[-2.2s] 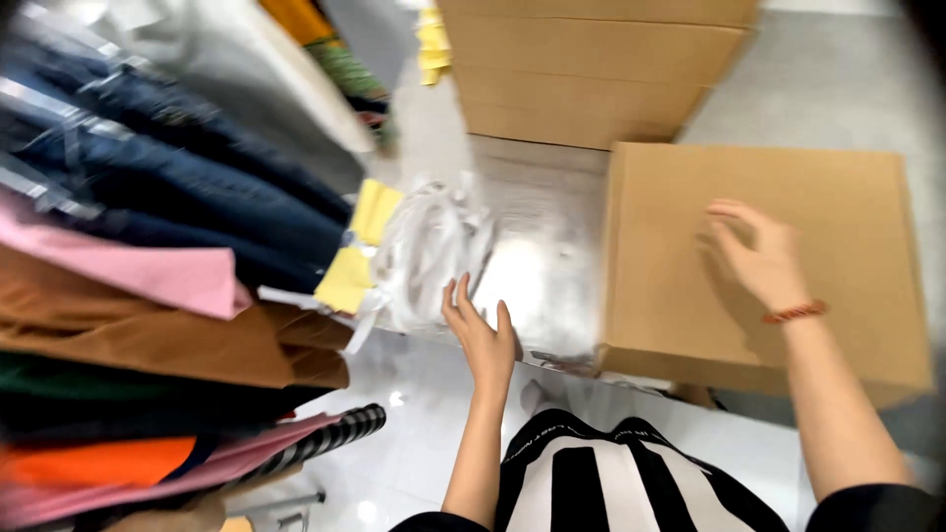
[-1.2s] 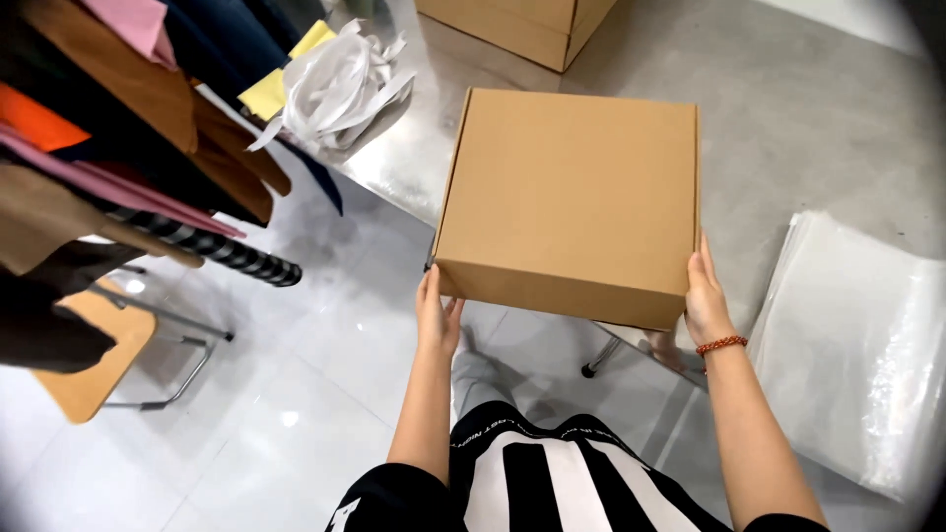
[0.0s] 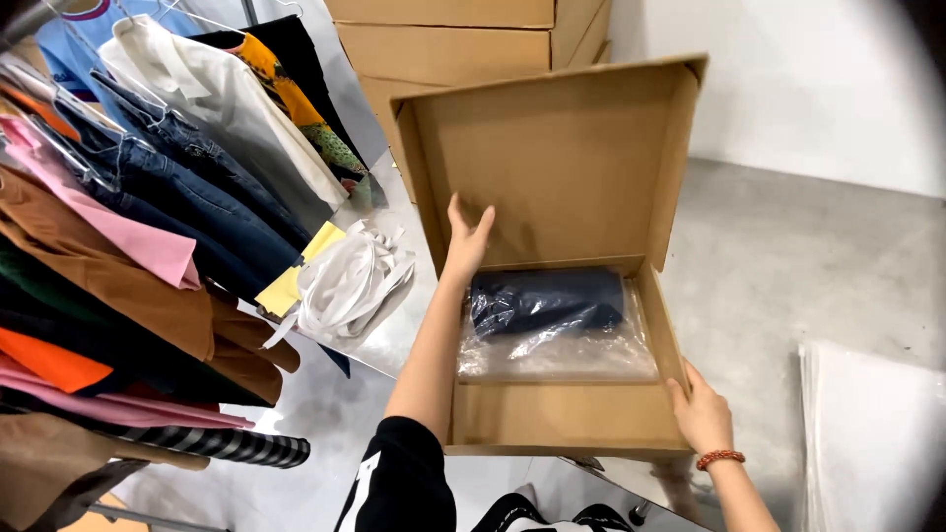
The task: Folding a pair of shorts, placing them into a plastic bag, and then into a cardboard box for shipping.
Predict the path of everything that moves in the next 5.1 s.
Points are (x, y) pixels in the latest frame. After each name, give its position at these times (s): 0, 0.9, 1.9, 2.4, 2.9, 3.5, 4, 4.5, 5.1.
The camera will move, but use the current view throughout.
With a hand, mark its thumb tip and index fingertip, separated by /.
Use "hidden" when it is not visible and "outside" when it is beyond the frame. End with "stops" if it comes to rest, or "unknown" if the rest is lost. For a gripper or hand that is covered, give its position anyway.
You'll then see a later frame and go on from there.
brown cardboard mailer box: (559, 281) (542, 315) (551, 347) stops
clear plastic zip bag: (554, 337) (554, 337) (565, 316) (573, 394) (589, 425) (593, 436) (588, 438) (571, 437) (571, 452)
left hand: (490, 209)/(456, 194) (472, 365)/(470, 306) (453, 289)/(445, 261) (467, 429)/(445, 389) outside outside outside outside outside
right hand: (675, 381)/(675, 356) (652, 388)/(651, 357) (671, 289)/(688, 274) (717, 444)/(725, 412) outside outside outside outside outside

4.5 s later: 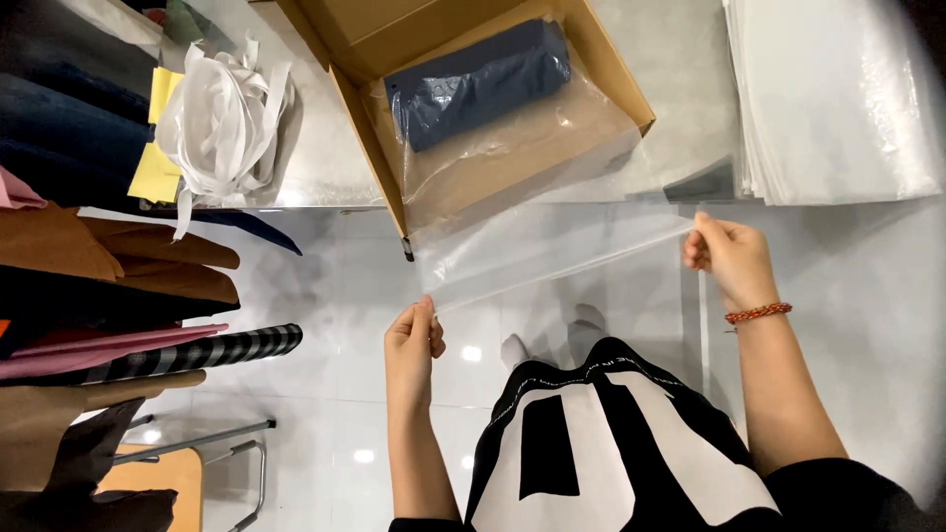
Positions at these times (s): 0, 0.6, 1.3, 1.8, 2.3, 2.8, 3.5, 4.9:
clear plastic zip bag: (525, 177) (534, 184) (537, 179) (545, 177) (562, 156) (545, 143) (542, 154) (590, 10)
navy shorts with white stripes: (477, 83) (477, 83) (477, 83) (477, 83) (477, 83) (477, 83) (497, 77) (497, 42)
left hand: (426, 299)/(433, 332) (606, 292)/(603, 257) (552, 279)/(587, 249) (504, 275)/(488, 281) (448, 153)/(436, 180) (459, 183)/(449, 198) (402, 89)/(401, 101) outside
right hand: (697, 215)/(689, 243) (731, 205)/(737, 252) (730, 205)/(733, 251) (744, 203)/(728, 254) (588, 234)/(593, 235) (504, 213)/(491, 192) (475, 37)/(518, 82) (564, 63)/(521, 1)

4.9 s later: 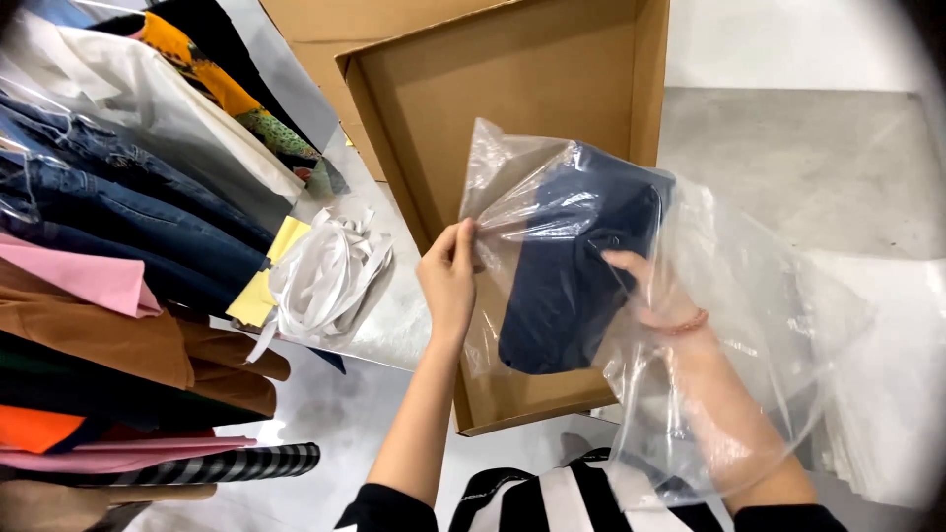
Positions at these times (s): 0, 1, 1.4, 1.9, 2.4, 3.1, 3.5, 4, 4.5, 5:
clear plastic zip bag: (680, 303) (505, 275) (559, 282) (557, 308) outside stops
navy shorts with white stripes: (579, 263) (771, 229) (844, 214) (752, 215) (515, 335) outside outside outside outside outside
left hand: (469, 225)/(479, 224) (318, 300)/(343, 300) (359, 308)/(376, 309) (389, 307)/(363, 290) (462, 370)/(446, 343) outside outside outside outside outside
right hand: (646, 318)/(611, 252) (802, 222)/(791, 209) (927, 223)/(880, 181) (824, 199)/(770, 173) (545, 291)/(525, 301) outside/(313, 516) outside outside outside outside

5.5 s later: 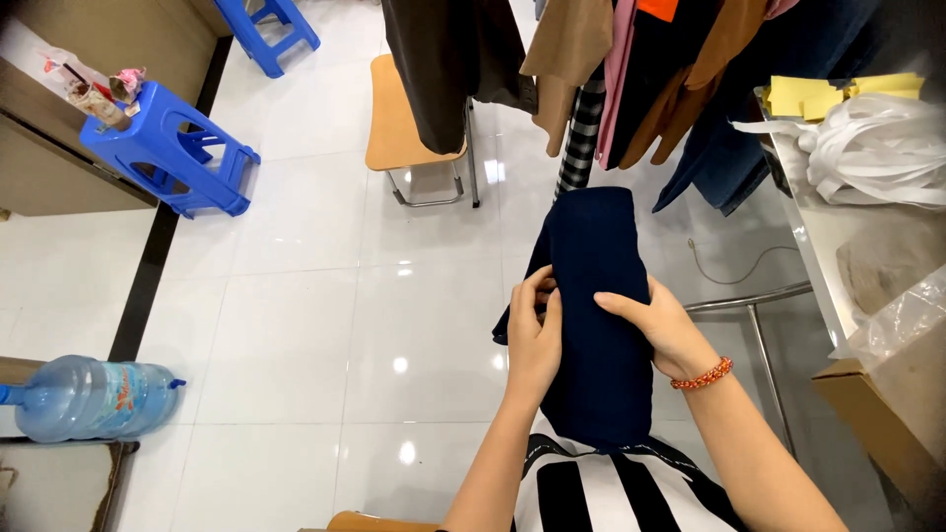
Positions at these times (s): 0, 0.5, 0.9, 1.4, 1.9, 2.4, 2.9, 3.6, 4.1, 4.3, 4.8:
navy shorts with white stripes: (597, 318) (573, 330) (594, 295) (570, 314) (586, 314) (551, 309) (569, 315) (572, 192) (530, 45) (516, 2) outside
left hand: (554, 292)/(552, 268) (566, 293)/(555, 272) (580, 295)/(568, 268) (555, 280)/(546, 270) (549, 288)/(550, 274) (542, 285)/(534, 277) (556, 290)/(549, 303) (515, 200)/(499, 208) outside outside outside
right hand: (590, 296)/(599, 273) (593, 301)/(579, 305) (569, 308)/(588, 276) (590, 292)/(588, 270) (577, 297)/(598, 278) (579, 283)/(588, 247) (551, 300)/(571, 210) (624, 88)/(642, 67) outside outside outside

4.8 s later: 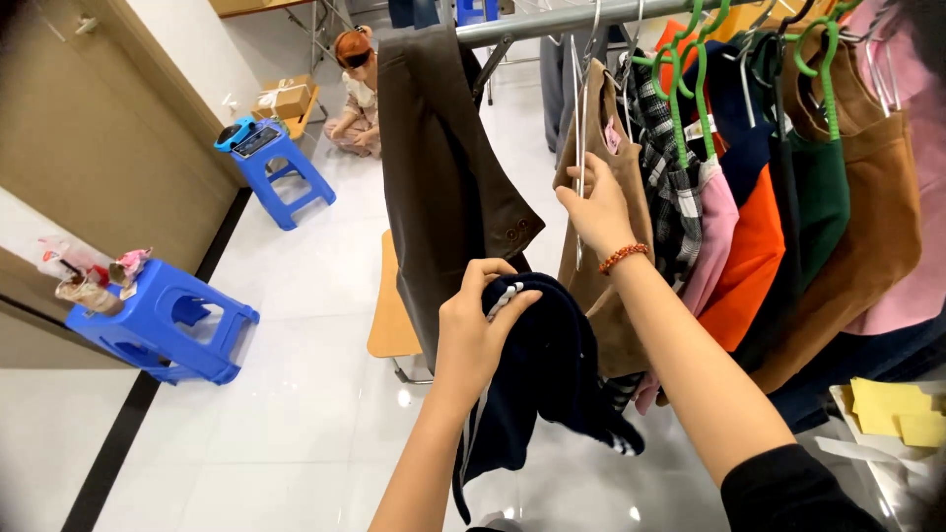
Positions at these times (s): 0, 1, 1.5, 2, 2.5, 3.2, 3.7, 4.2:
navy shorts with white stripes: (535, 377) (501, 370) (491, 377) (476, 369) (460, 371) (499, 387) (546, 400) (564, 439)
silver wire hanger: (582, 133) (649, 282) (709, 357) (655, 309) (597, 377) (625, 402) (591, 404) (564, 396)
left hand: (537, 292)/(514, 274) (527, 325)/(522, 303) (509, 330)/(508, 312) (494, 335)/(496, 319) (447, 316)/(445, 290) (452, 314)/(463, 305) (485, 338)/(492, 332) (521, 372)/(516, 372)
right hand: (556, 192)/(583, 155) (635, 351)/(638, 370) (814, 397)/(764, 398) (737, 347)/(668, 357) (614, 366)/(609, 400) (651, 388)/(653, 432) (569, 382)/(597, 413) (570, 392)/(577, 401)

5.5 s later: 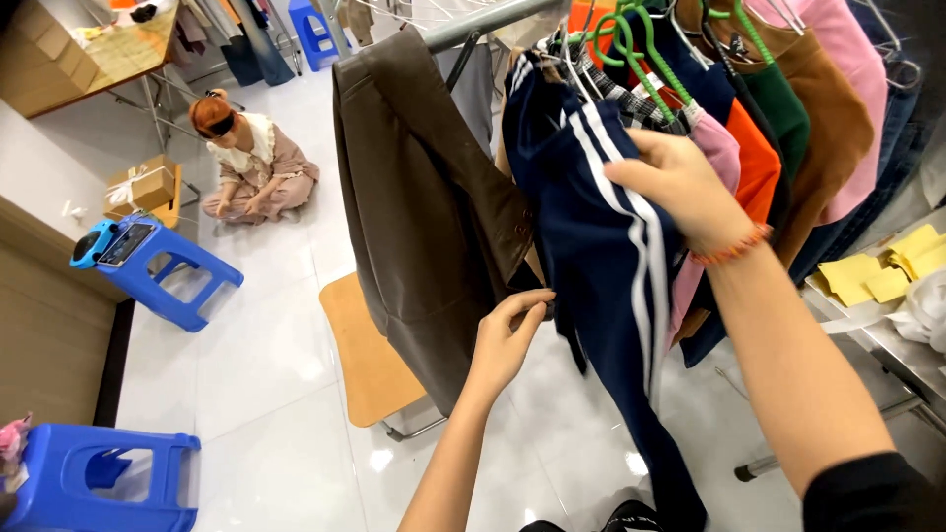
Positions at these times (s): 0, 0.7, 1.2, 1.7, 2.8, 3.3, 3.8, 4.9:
navy shorts with white stripes: (606, 236) (583, 359) stops
left hand: (544, 306)/(555, 294) (596, 353)/(614, 345) (832, 489)/(851, 494) outside outside outside outside outside
right hand: (601, 172)/(587, 138) (628, 326)/(628, 315) outside outside outside outside outside outside

